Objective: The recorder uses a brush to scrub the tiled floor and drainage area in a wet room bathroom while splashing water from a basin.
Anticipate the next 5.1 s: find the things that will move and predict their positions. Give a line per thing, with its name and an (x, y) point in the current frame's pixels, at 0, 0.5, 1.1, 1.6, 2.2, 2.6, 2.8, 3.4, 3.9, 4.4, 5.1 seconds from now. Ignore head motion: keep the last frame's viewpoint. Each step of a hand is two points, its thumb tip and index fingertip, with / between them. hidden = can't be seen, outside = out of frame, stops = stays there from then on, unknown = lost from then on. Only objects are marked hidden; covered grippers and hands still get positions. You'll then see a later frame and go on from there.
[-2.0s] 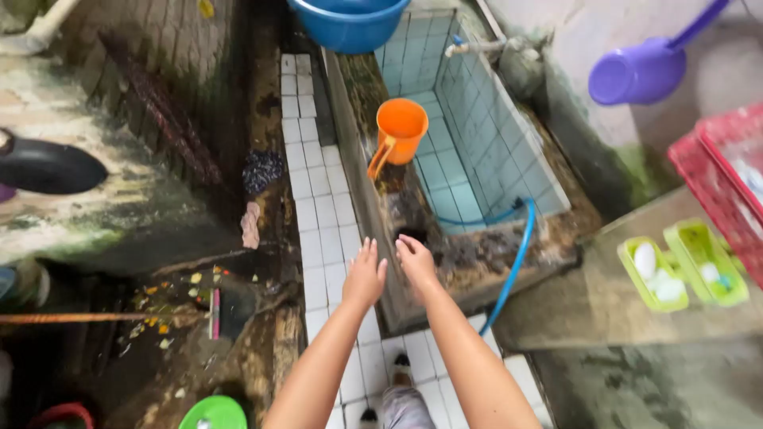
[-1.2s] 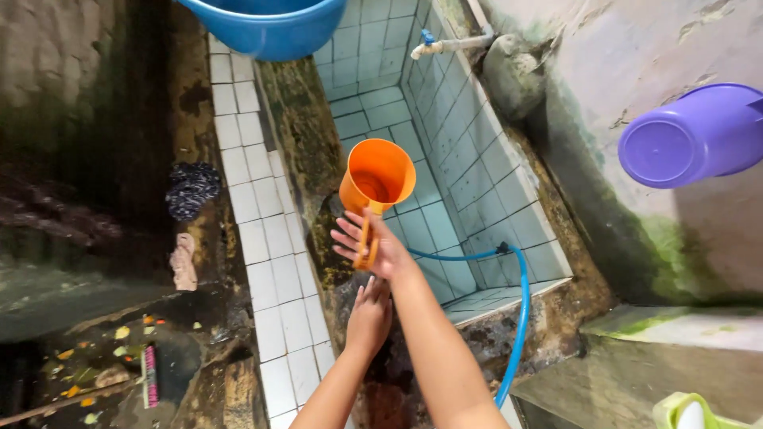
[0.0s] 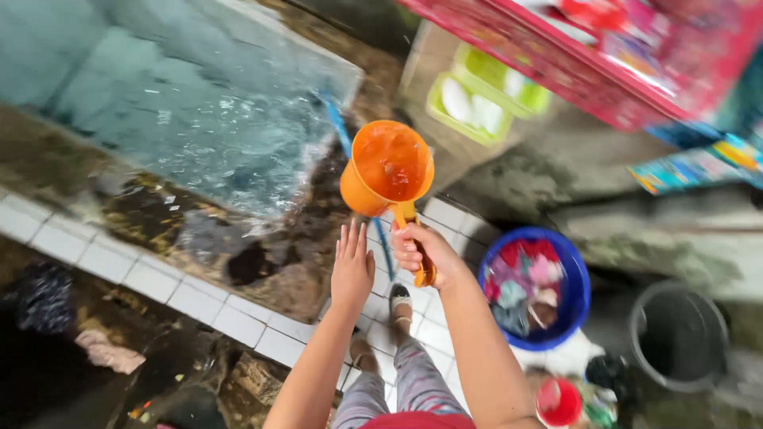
orange plastic water dipper: (387, 170) (553, 241) (548, 235) (462, 193) (273, 143) (212, 161) (191, 203) outside outside outside outside
left hand: (369, 252)/(362, 225) (473, 275)/(476, 249) (502, 287)/(486, 267) (442, 263)/(423, 242) (278, 251)/(248, 240) (244, 278)/(210, 278) (242, 320)/(208, 329) outside outside outside (572, 421)/(578, 428)
right hand: (401, 234)/(397, 232) (534, 255)/(531, 262) (511, 268)/(525, 265) (453, 253)/(465, 233) (294, 176)/(298, 165) (274, 188)/(275, 186) (279, 211)/(273, 209) outside outside outside outside

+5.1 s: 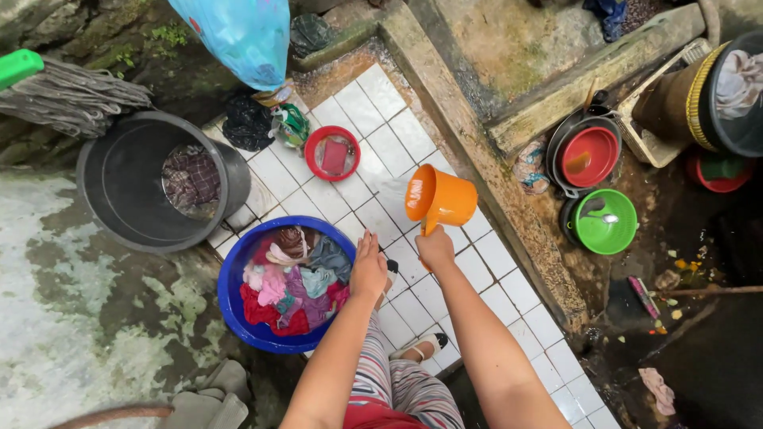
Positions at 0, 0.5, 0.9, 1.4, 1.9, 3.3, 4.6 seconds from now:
orange plastic water dipper: (440, 198) (360, 197) (426, 219) outside outside outside outside
left hand: (381, 254)/(375, 233) (336, 266)/(323, 245) (396, 284)/(388, 257) outside/(606, 417) outside outside outside
right hand: (421, 236)/(436, 230) (359, 262)/(370, 247) (407, 288)/(425, 274) outside outside outside outside

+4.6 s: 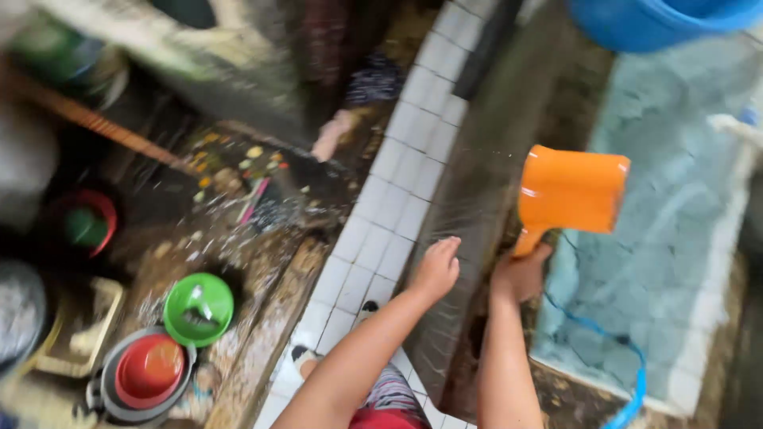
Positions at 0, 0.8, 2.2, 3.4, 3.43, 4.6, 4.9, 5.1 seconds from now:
orange plastic water dipper: (570, 192) (631, 263) (65, 81) (110, 69) (110, 70) (97, 55) (200, 60) (357, 77)
long orange-handled scrub brush: (95, 123) (95, 123) (35, 102) (32, 90) (39, 93) (22, 49) (140, 98) (252, 133)
left hand: (455, 260)/(458, 239) (515, 256)/(522, 237) (119, 159)/(109, 155) (123, 130)/(119, 126) (121, 130)/(117, 126) (46, 61)/(53, 61) (148, 90)/(150, 84) (297, 124)/(296, 118)
right hand: (511, 240)/(532, 238) (605, 309)/(605, 314) (102, 154)/(110, 127) (145, 134)/(150, 110) (141, 133)/(146, 111) (113, 126)/(118, 107) (190, 142)/(203, 122) (310, 156)/(332, 138)

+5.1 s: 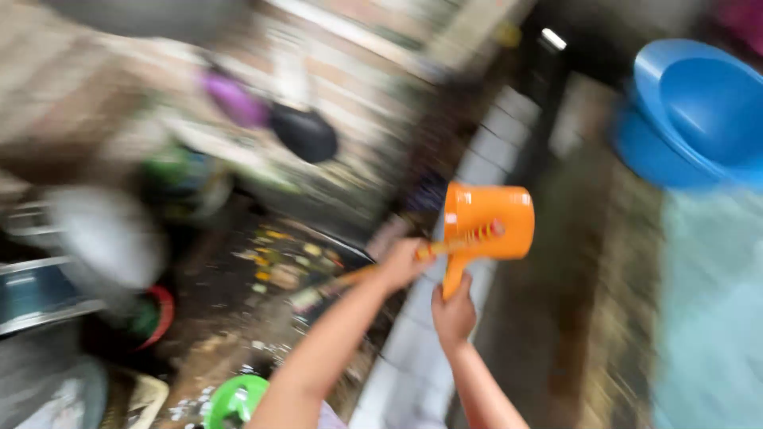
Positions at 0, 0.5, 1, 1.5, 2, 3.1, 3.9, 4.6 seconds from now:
orange plastic water dipper: (489, 223) (739, 420) (745, 422) (559, 307) (227, 168) (258, 181) (319, 216) (746, 410)
long orange-handled scrub brush: (393, 263) (647, 369) (603, 354) (375, 292) (148, 271) (113, 292) (254, 329) (606, 409)
left hand: (436, 259)/(431, 252) (715, 407)/(709, 398) (642, 365)/(629, 363) (399, 277)/(383, 293) (153, 257)/(155, 266) (150, 266)/(136, 280) (308, 312)/(294, 332) outside
right hand: (439, 285)/(462, 271) outside outside (597, 391)/(583, 388) (240, 170)/(253, 181) (244, 176)/(245, 174) (342, 260)/(336, 251) outside

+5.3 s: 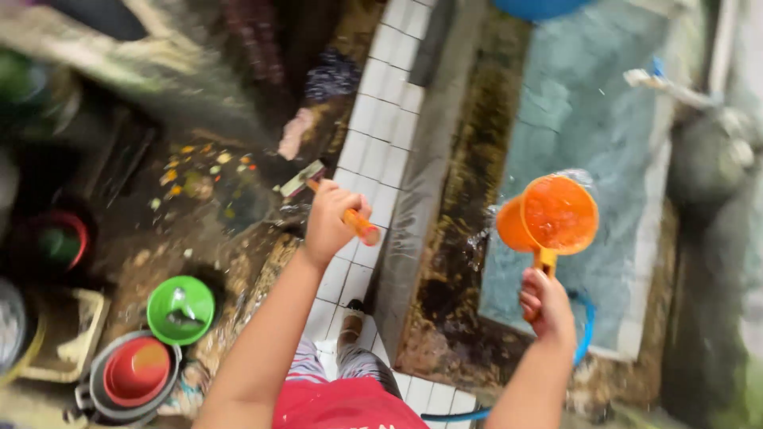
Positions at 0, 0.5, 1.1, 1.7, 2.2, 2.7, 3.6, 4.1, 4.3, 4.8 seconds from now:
orange plastic water dipper: (550, 217) (323, 139) (116, 206) (142, 130) (488, 149) (521, 184) (515, 197) stops
long orange-handled scrub brush: (334, 207) outside outside outside (286, 240) (337, 245) (181, 237) (244, 217) (203, 217) (246, 195)
left hand: (368, 202)/(357, 214) outside outside outside (356, 230)/(348, 229) (404, 257)/(401, 251) (212, 248)/(215, 240) (282, 234)/(285, 231) (229, 223)/(228, 222) (275, 208)/(275, 205)
right hand: (530, 272)/(535, 279) (288, 215)/(292, 215) (86, 245)/(89, 235) (150, 197)/(135, 175) (434, 198)/(437, 197) (459, 208)/(453, 224) (225, 270)/(228, 267) (302, 256)/(304, 250) (236, 243)/(238, 240) (293, 227)/(293, 225)

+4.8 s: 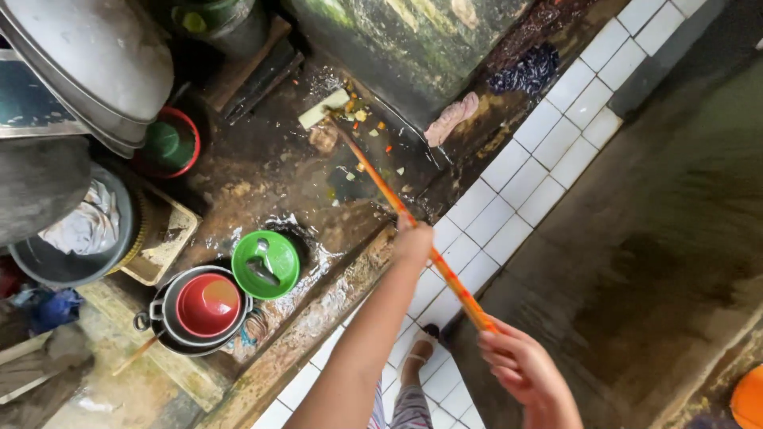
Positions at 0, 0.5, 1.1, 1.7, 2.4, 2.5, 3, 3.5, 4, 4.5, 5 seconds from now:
long orange-handled scrub brush: (410, 223) (376, 235) (415, 224) (455, 333) (430, 275) (450, 297) (468, 377) (489, 393) (404, 327) (492, 387) (427, 378)
left hand: (421, 234)/(421, 230) (382, 236)/(381, 232) (422, 237)/(421, 233) (465, 355)/(461, 351) (428, 277)/(429, 268) (448, 298)/(449, 296) (472, 396)/(469, 392) (488, 406)/(483, 404) (406, 327)/(406, 328) (497, 397)/(494, 396) (439, 377)/(438, 379)
right hand: (488, 335)/(478, 318) (403, 290)/(398, 273) (448, 288)/(445, 279) outside/(481, 414) (462, 353)/(457, 329) (479, 380)/(473, 352) outside outside (438, 402)/(430, 386) outside outside

